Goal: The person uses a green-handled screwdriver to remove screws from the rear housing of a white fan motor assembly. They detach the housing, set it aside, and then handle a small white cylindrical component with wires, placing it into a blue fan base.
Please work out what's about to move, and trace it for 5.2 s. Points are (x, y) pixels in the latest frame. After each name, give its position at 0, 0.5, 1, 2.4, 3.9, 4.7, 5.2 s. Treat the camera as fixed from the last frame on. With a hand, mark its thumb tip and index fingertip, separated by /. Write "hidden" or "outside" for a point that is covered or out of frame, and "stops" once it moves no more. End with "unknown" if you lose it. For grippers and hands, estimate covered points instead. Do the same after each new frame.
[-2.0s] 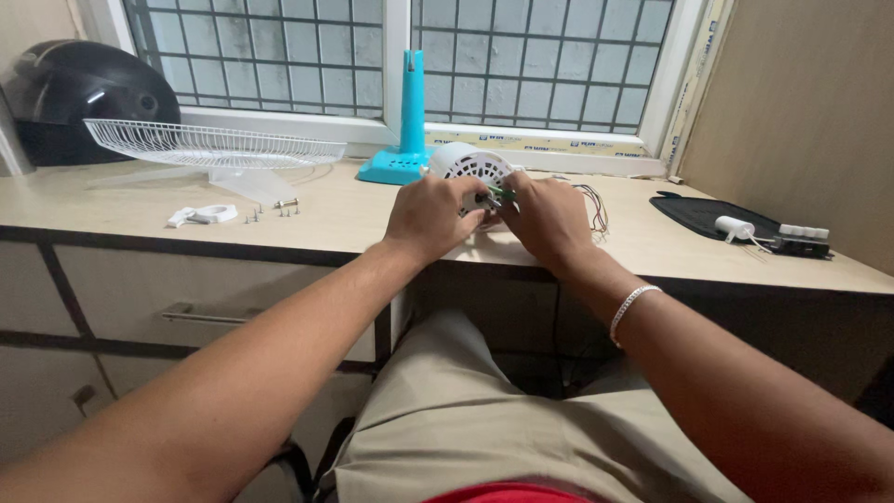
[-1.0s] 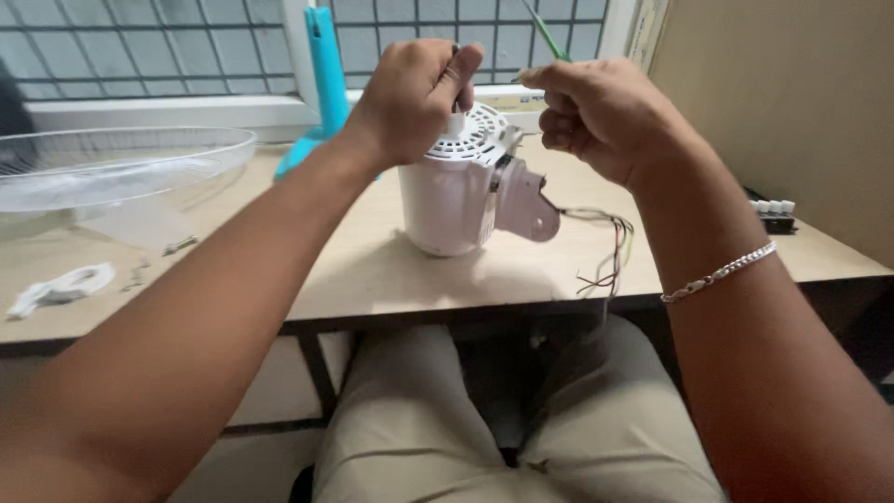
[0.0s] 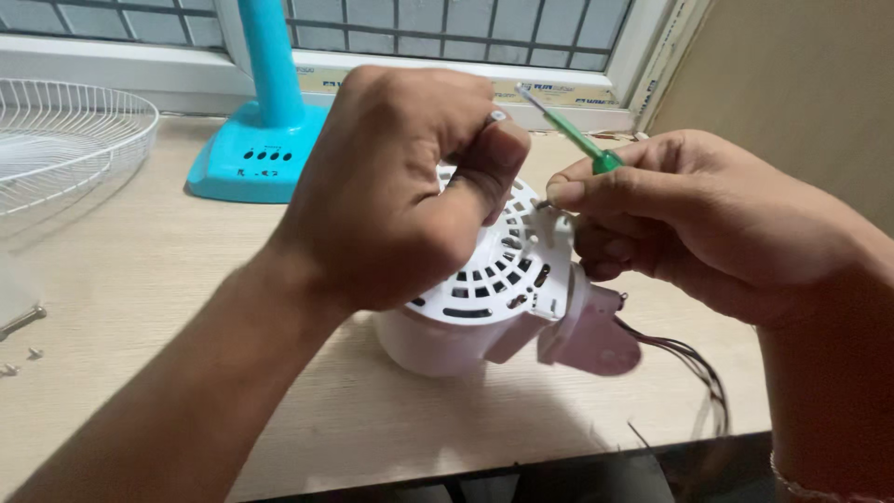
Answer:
white fan motor assembly: (475, 296) (510, 254) (517, 225) (523, 224) (528, 230) stops
green-handled screwdriver: (598, 156) (590, 145) (577, 142) (618, 96) (596, 112) stops
left hand: (506, 153)/(470, 191) (521, 138)/(500, 161) (523, 135)/(535, 145) (546, 126)/(529, 153) (522, 154)/(549, 158) stops
right hand: (586, 182)/(580, 219) (572, 174)/(571, 207) (554, 170)/(556, 174) (634, 82)/(623, 94) (593, 114)/(611, 64) (597, 113)/(615, 70) (593, 112)/(606, 77)

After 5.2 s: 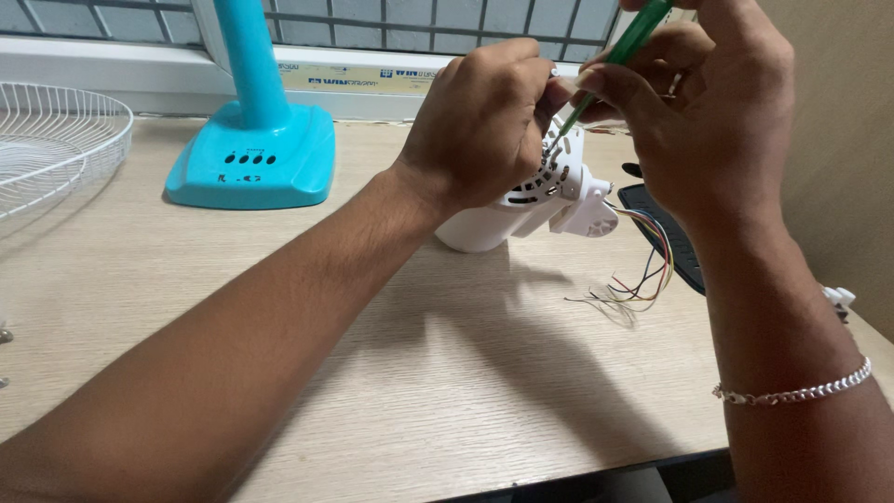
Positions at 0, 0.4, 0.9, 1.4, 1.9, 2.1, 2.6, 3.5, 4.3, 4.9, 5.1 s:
green-handled screwdriver: (609, 61) (611, 67) (612, 75) (607, 75) (591, 66) (600, 71) (598, 61) (588, 70) (599, 74) (589, 64) (602, 66)
left hand: (508, 102)/(536, 111) (514, 97)/(537, 111) (521, 90)/(541, 110) (540, 88)/(543, 111) (539, 89)/(540, 114) (534, 92)/(539, 115) (518, 95)/(544, 109) (536, 86)/(536, 110) (521, 103)/(539, 121) (521, 85)/(530, 111) (530, 83)/(537, 109)
right hand: (605, 58)/(630, 8) (617, 57)/outside (607, 61)/(634, 9) (616, 39)/outside (604, 21)/(596, 6) (595, 18)/(599, 6) (619, 8)/outside (597, 33)/(622, 31) (596, 25)/(623, 2) (602, 46)/(627, 51) (601, 28)/(629, 38)

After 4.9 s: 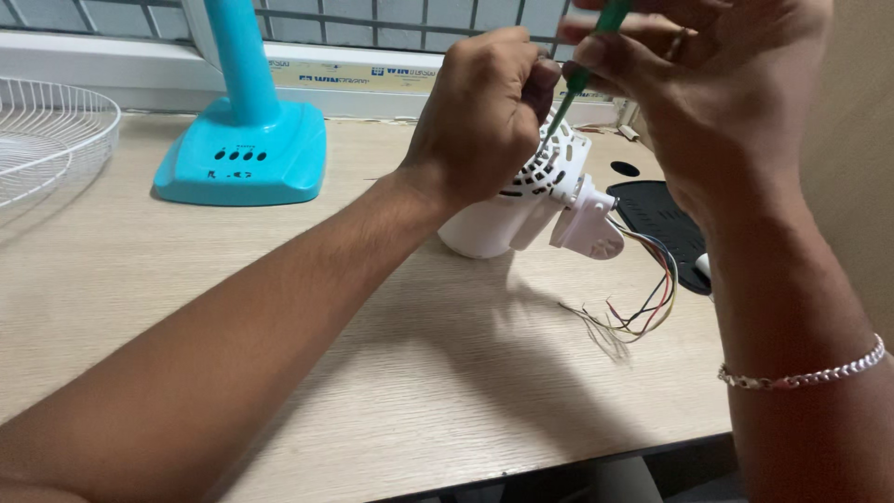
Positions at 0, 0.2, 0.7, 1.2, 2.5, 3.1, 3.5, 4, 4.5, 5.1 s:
white fan motor assembly: (514, 204) (515, 204) (498, 171) (505, 167) (502, 187) (541, 208) (550, 235) (549, 239) (549, 226) (538, 222)
green-handled screwdriver: (587, 64) (599, 66) (617, 123) (637, 136) (701, 125) (670, 148) (656, 167) (658, 158) (666, 156) (659, 157)
left hand: (519, 84)/(528, 111) (528, 83)/(535, 108) (531, 59)/(514, 86) outside (588, 68)/(521, 82) (528, 99)/(552, 129) (549, 121)/(552, 148) (569, 119)/(572, 130) (579, 112)/(593, 124) (570, 102)/(586, 117)
right hand: (600, 46)/(624, 51) (598, 28)/(625, 39) (617, 85)/(604, 73) (604, 79)/(593, 98) (663, 71)/(644, 93) (626, 99)/(623, 120) (596, 131)/(592, 150) (596, 152)/(605, 173) (605, 131)/(615, 162) (603, 137)/(615, 152)

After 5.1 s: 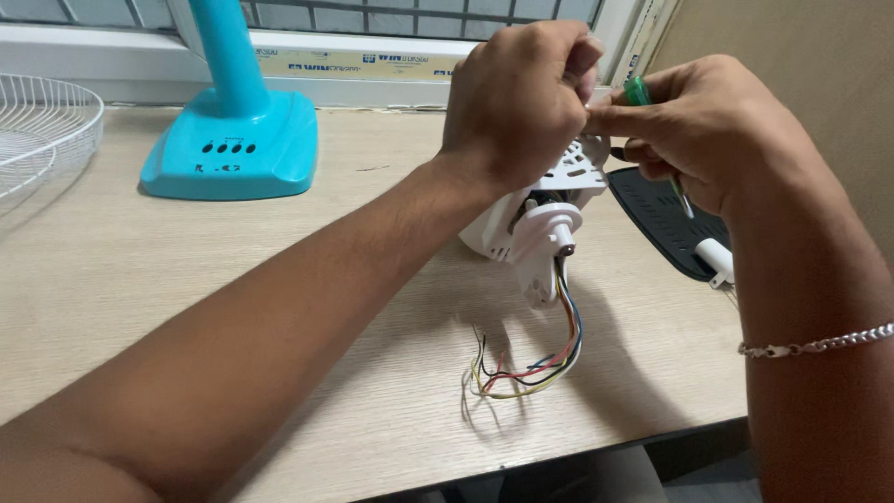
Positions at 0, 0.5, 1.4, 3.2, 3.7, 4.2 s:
green-handled screwdriver: (654, 133) (694, 33) (641, 35) (632, 39) (645, 42) hidden
left hand: (560, 76)/(578, 91) (553, 63)/(583, 74) (572, 70)/(588, 82) (581, 72)/(597, 91) stops
right hand: (596, 113)/(609, 128) outside outside outside outside unknown

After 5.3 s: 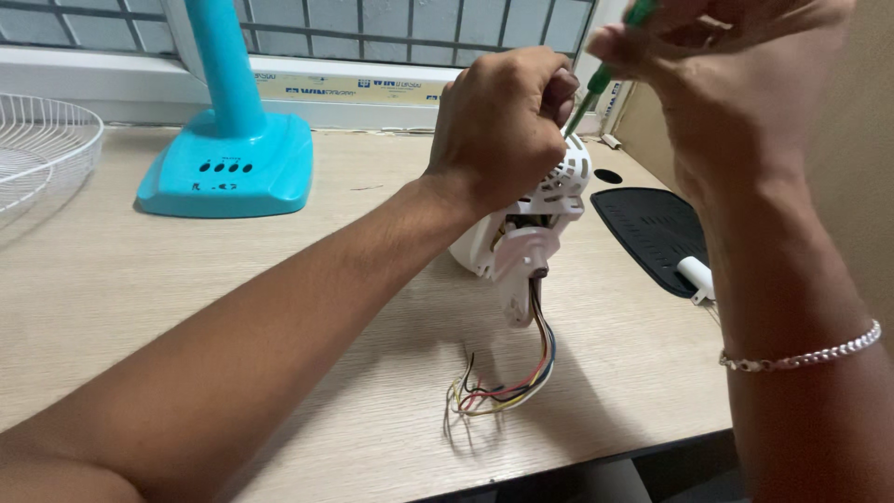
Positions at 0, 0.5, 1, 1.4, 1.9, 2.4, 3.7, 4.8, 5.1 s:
white fan motor assembly: (517, 218) (505, 215) (506, 212) (505, 212) (503, 211) (501, 211) (470, 185) (453, 188) (444, 186)
green-handled screwdriver: (605, 70) (595, 74) (589, 71) (583, 75) (586, 71) (588, 71) (542, 227) (527, 213) (520, 212)
left hand: (540, 97)/(551, 120) (530, 93)/(541, 115) (534, 90)/(540, 115) (531, 93)/(539, 117) (521, 95)/(539, 112) (523, 95)/(538, 114) (471, 167)/(481, 170) (441, 161)/(426, 139) (421, 167)/(408, 148)
right hand: (611, 21)/(628, 24) (607, 13)/(621, 17) (597, 16)/(612, 18) (597, 9)/(607, 20) (602, 39)/(617, 26) (590, 28)/(613, 18) (504, 172)/(495, 185) (498, 182)/(486, 210) (484, 186)/(481, 206)

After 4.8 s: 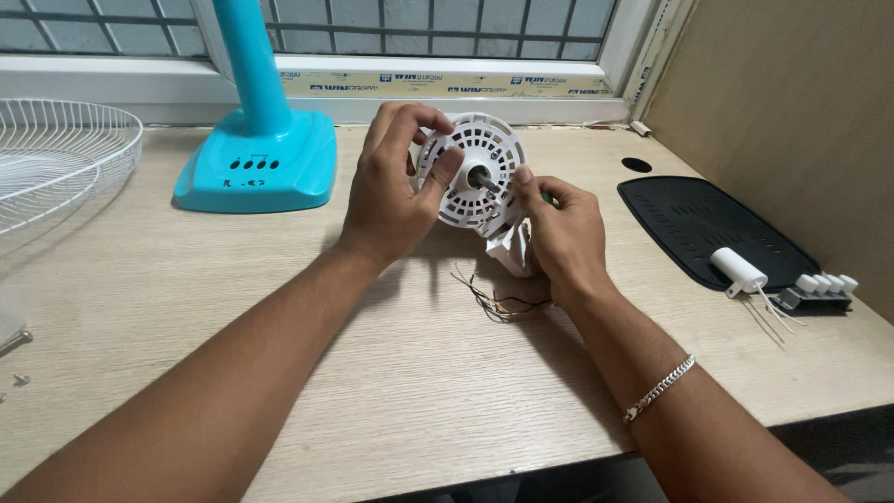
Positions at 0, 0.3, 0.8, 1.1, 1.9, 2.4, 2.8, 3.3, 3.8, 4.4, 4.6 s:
white fan motor assembly: (475, 179) (466, 178) (473, 172) (480, 175) (484, 177) (487, 175) (488, 176) (489, 157) (480, 140) (471, 137) (474, 134)
green-handled screwdriver: (549, 204) (543, 203) (554, 204) (558, 207) (554, 214) (555, 214) (545, 218) (566, 177) (635, 120) (546, 204) (531, 206)
left hand: (463, 151)/(448, 131) (443, 158)/(430, 140) (448, 170)/(437, 152) (467, 174)/(441, 169) (482, 231)/(474, 144) (490, 241)/(481, 143) (461, 213)/(484, 146) (480, 162)/(491, 128) (511, 57)/(482, 71) (495, 159)/(424, 79) (498, 148)/(421, 81)
right hand: (520, 173)/(508, 201) (506, 177)/(503, 198) (512, 180)/(519, 189) (516, 187)/(540, 177) (514, 210)/(523, 188) (515, 210)/(527, 187) (486, 257)/(531, 181) (517, 220)/(534, 156) (556, 162)/(588, 111) (496, 209)/(515, 177) (491, 223)/(512, 168)

